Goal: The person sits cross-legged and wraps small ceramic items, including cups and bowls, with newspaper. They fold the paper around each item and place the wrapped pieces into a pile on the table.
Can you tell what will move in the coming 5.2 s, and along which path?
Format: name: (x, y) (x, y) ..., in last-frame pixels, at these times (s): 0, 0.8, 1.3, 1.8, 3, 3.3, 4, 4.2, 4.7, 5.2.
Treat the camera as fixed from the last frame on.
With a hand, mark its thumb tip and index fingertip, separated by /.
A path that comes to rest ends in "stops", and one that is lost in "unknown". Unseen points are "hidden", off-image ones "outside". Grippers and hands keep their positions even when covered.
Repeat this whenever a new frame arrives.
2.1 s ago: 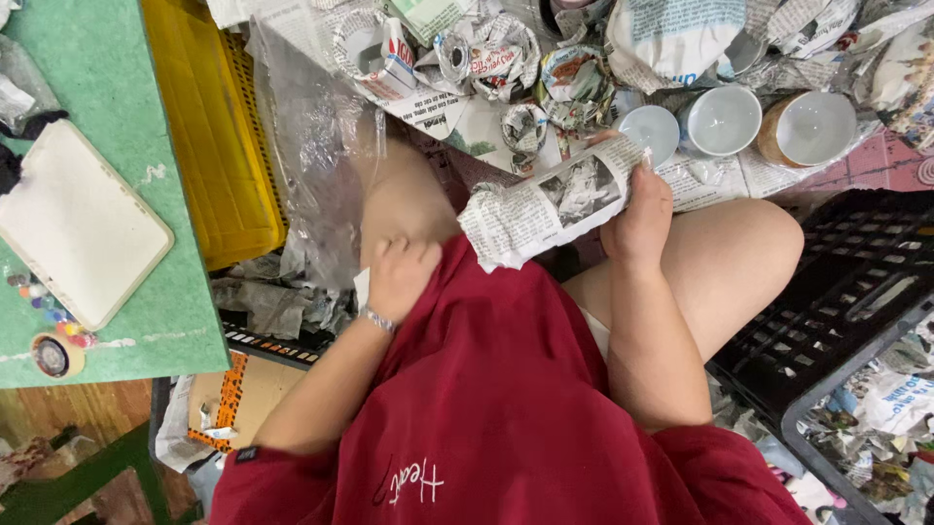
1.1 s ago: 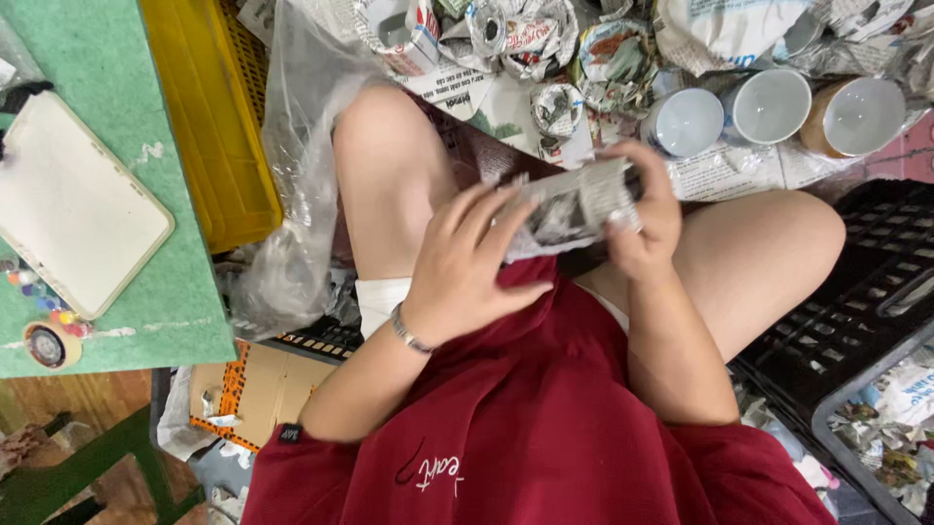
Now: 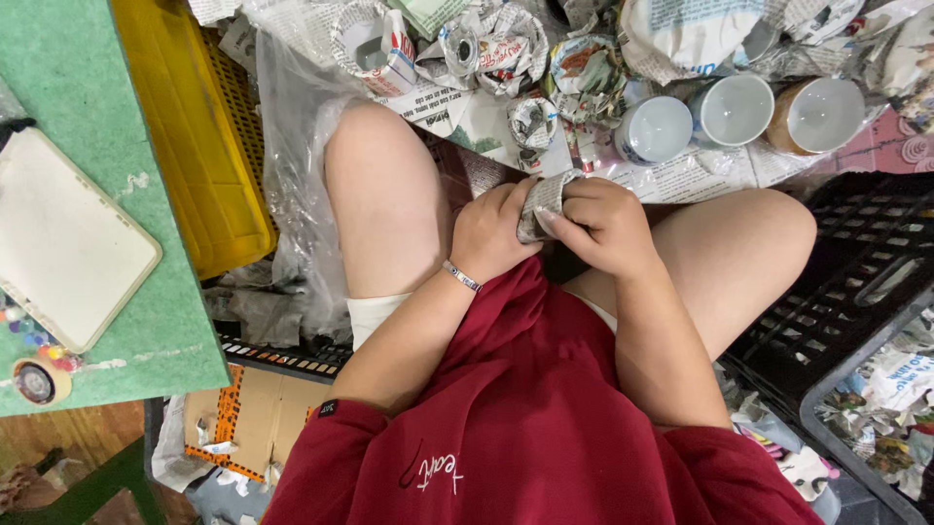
tall newspaper-wrapped cylindrical item: (543, 207) (532, 229) (523, 176) (531, 195) (523, 224) (527, 230) (532, 252) (517, 240) (554, 241) (561, 226)
left hand: (543, 236)/(534, 177) (523, 224)/(551, 205) (480, 195)/(474, 149) (544, 254)/(522, 169) (532, 214)/(526, 179) (533, 222)/(536, 189) (538, 242)/(538, 220) (494, 198)/(497, 196) (504, 189)/(523, 194) (486, 179)/(491, 146)
right hand: (547, 222)/(564, 222) (561, 255)/(575, 159) (523, 256)/(549, 160) (520, 270)/(537, 173) (525, 255)/(530, 194) (525, 262)/(538, 193) (531, 301)/(519, 224) (537, 277)/(531, 191) (512, 281)/(534, 179) (527, 267)/(537, 193)

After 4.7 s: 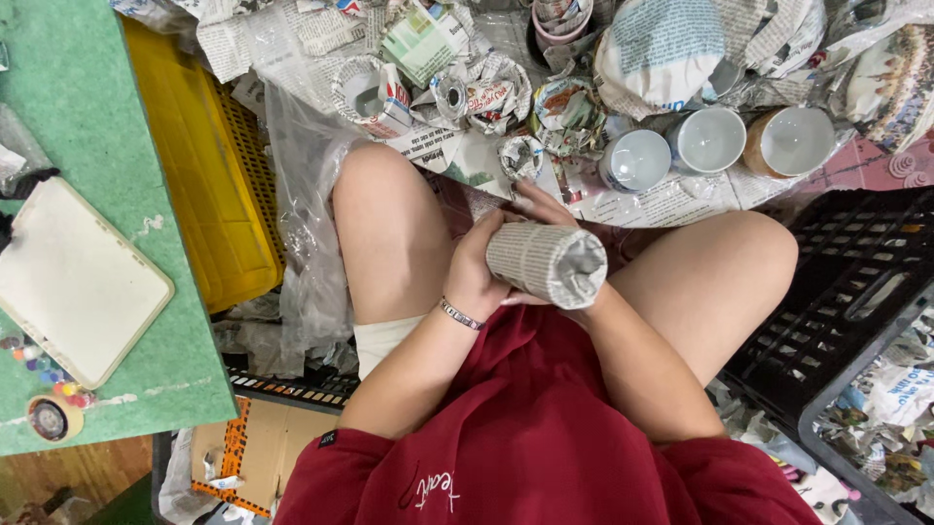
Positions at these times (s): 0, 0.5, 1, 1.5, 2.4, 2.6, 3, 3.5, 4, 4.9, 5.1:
tall newspaper-wrapped cylindrical item: (544, 262) (551, 248) (574, 230) (591, 213) (582, 218) (583, 217) (591, 214) (584, 217) (594, 212) (522, 178) (533, 194)
left hand: (495, 214)/(514, 219) (478, 206)/(482, 174) (502, 243)/(480, 182) (561, 274)/(536, 206) (557, 271)/(527, 217) (559, 273)/(528, 213) (533, 255)/(538, 204) (518, 244)/(530, 199) (506, 223)/(513, 160) (486, 153)/(513, 141) (501, 157)/(526, 150)
right hand: (506, 302)/(522, 205) (520, 288)/(526, 218) (544, 264)/(556, 200) (579, 241)/(556, 207) (560, 249)/(555, 210) (563, 247)/(559, 208) (572, 246)/(568, 200) (561, 254)/(566, 203) (556, 246)/(583, 185) (491, 238)/(526, 90) (494, 239)/(503, 132)

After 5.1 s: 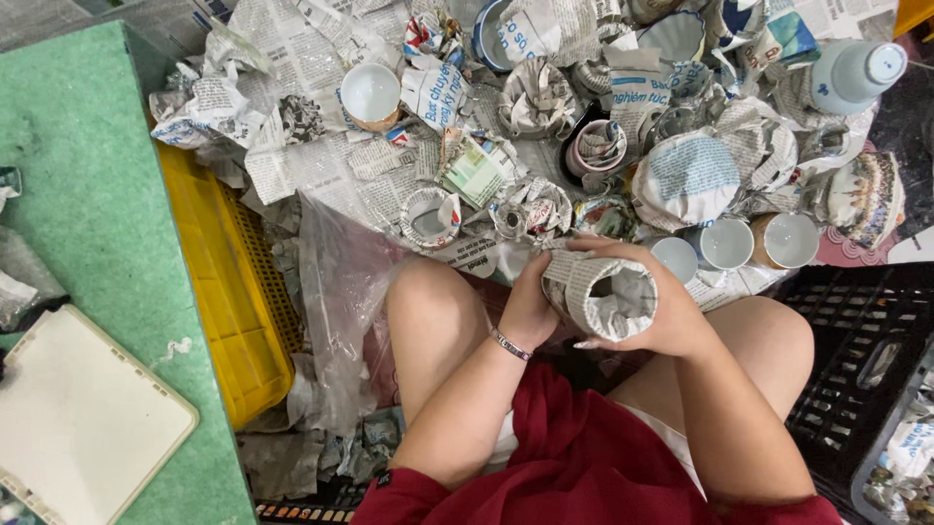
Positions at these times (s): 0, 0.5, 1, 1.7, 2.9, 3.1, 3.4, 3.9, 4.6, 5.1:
tall newspaper-wrapped cylindrical item: (598, 292) (605, 286) (619, 247) (558, 110) (545, 132) stops
newspaper sheet with green print: (476, 169) (476, 169) (476, 169) (476, 169) (476, 169) (476, 169) (493, 134) (581, 175) (617, 290) (616, 286)
left hand: (544, 251)/(566, 243) (539, 255)/(578, 237) (526, 249)/(573, 233) (546, 245)/(585, 234) (551, 250)/(580, 238) (551, 249)/(580, 238) (549, 250)/(574, 237) (531, 258)/(586, 243) (600, 319)/(597, 282) (589, 316)/(592, 281)
right hand: (591, 345)/(594, 251) (601, 340)/(607, 249) (616, 290)/(639, 204) (520, 135)/(566, 79) (530, 145)/(543, 80) (518, 145)/(537, 79) (502, 159)/(520, 139) (633, 216)/(642, 214) (658, 291)/(688, 281) (660, 278)/(696, 266)

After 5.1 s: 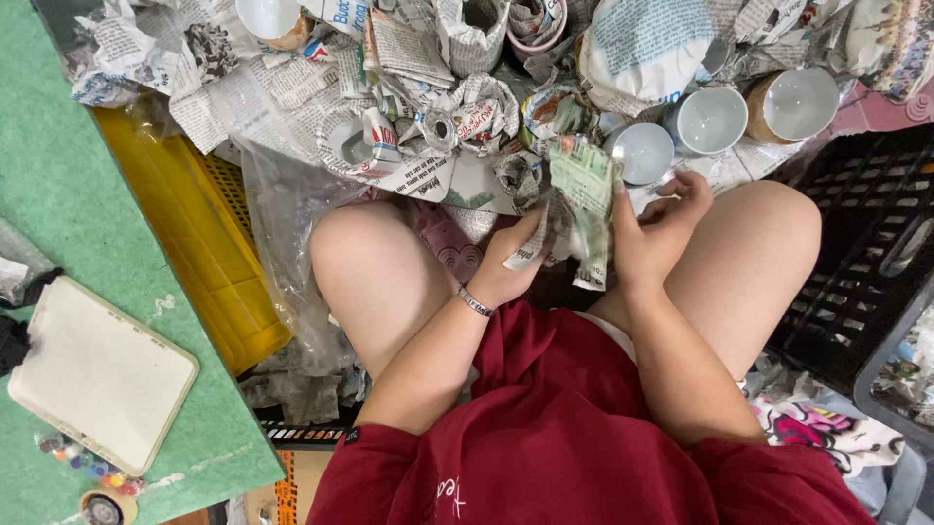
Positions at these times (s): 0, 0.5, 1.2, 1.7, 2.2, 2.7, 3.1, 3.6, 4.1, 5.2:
newspaper sheet with green print: (575, 209) (580, 188) (578, 205) (578, 243) (561, 231) (422, 286) (390, 316) (410, 296) (425, 291) (409, 306)
brown ceramic cup with white interior: (792, 105) (792, 105) (792, 105) (792, 105) (792, 105) (792, 105) (792, 105) (792, 105) (792, 101) (539, 230)
left hand: (549, 245)/(549, 206) (550, 228)/(551, 190) (543, 256)/(540, 209) (540, 234)/(533, 215) (480, 224)/(488, 214) (361, 297)/(321, 283) (444, 340)/(414, 303) (472, 315)/(436, 267) (469, 314)/(463, 278) (461, 320)/(437, 280)
right hand: (618, 193)/(660, 173) (605, 211)/(599, 203) (628, 209)/(631, 200) (626, 218)/(621, 216) (633, 199)/(627, 190) (495, 263)/(492, 266) (477, 307)/(476, 300) (680, 178)/(691, 144) (719, 174)/(746, 118) (556, 286)/(566, 276)

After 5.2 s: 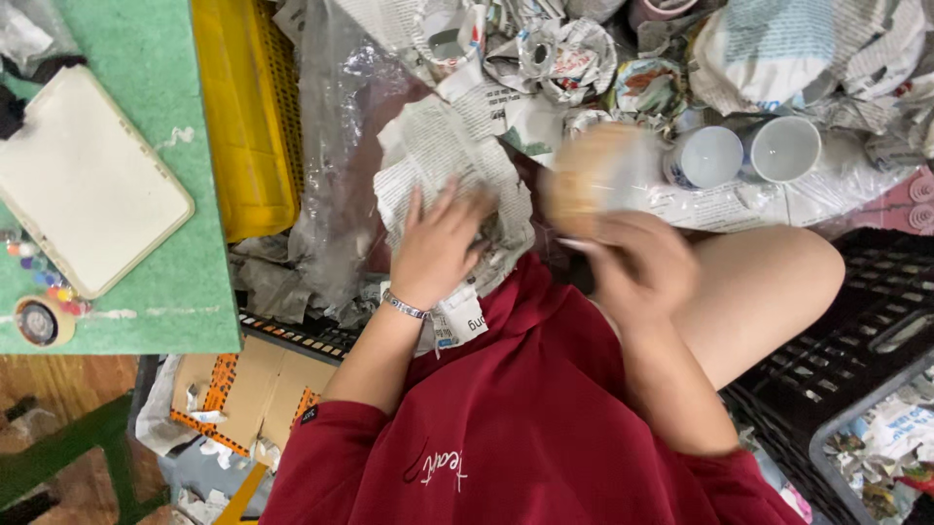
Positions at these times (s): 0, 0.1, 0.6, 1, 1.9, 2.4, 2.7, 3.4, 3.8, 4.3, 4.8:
newspaper sheet with green print: (452, 197) (442, 196) (440, 192) (439, 175) (432, 179) (432, 181) (426, 178) (443, 167) (439, 166) (429, 174) (460, 186)
brown ceramic cup with white interior: (601, 178) (503, 177) (457, 229) (449, 210) (453, 218) (453, 208) (451, 212) (463, 218) (454, 219) (461, 220) (468, 224)
left hand: (478, 248)/(474, 197) (482, 253)/(484, 225) (484, 269)/(449, 206) (476, 255)/(423, 167) (425, 252)/(409, 192) (420, 310)/(409, 281) (440, 284)/(441, 283) (454, 230)/(458, 170) (432, 211)/(416, 164) (401, 223)/(405, 198) (450, 229)/(444, 225)
right hand: (596, 237)/(613, 229) (526, 234)/(532, 218) (496, 266)/(480, 250) (546, 242)/(533, 210) (473, 262)/(463, 245) (483, 251)/(464, 239) (478, 255)/(464, 240) (489, 271)/(493, 233) (475, 264)/(468, 236) (490, 257)/(473, 250) (490, 262)/(483, 240)

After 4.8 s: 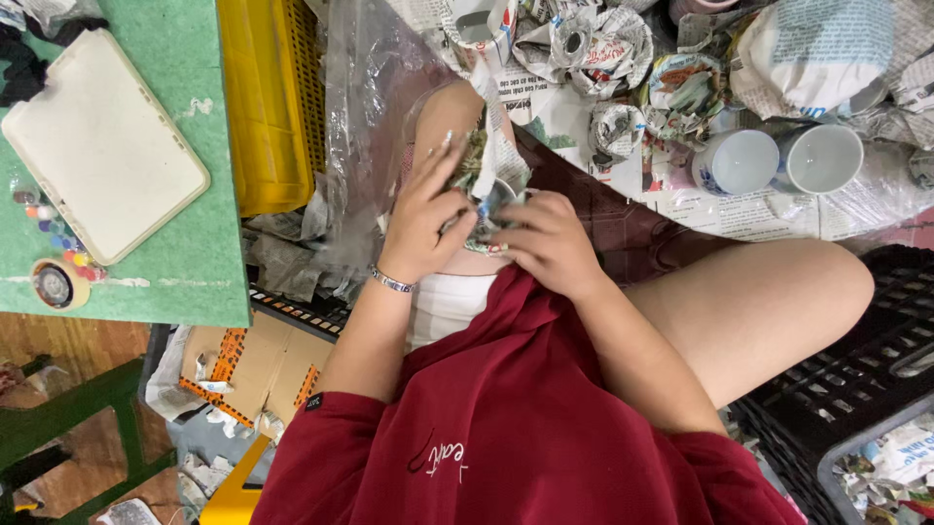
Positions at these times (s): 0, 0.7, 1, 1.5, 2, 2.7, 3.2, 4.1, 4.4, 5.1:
newspaper sheet with green print: (483, 172) (491, 182) (487, 202) (468, 201) (479, 212) (539, 254) (629, 240) (587, 175) (572, 189) (587, 217)
brown ceramic cup with white interior: (489, 211) (490, 206) (487, 208) (468, 204) (479, 216) (539, 254) (629, 240) (587, 175) (572, 189) (587, 217)
left hand: (469, 215)/(464, 211) (459, 204)/(454, 204) (455, 199)/(454, 199) (443, 190)/(451, 164) (485, 194)/(503, 169) (546, 203)/(585, 167) (638, 285)/(666, 191) (597, 202)/(592, 148) (551, 169)/(584, 168) (565, 167)/(599, 151)
right hand: (507, 252)/(502, 229) (512, 163)/(504, 139) (517, 178)/(498, 183) (470, 213)/(476, 195) (482, 251)/(489, 235) (533, 287)/(528, 263) (666, 228)/(626, 197) (660, 197)/(598, 172) (615, 241)/(644, 189) (565, 261)/(605, 178)

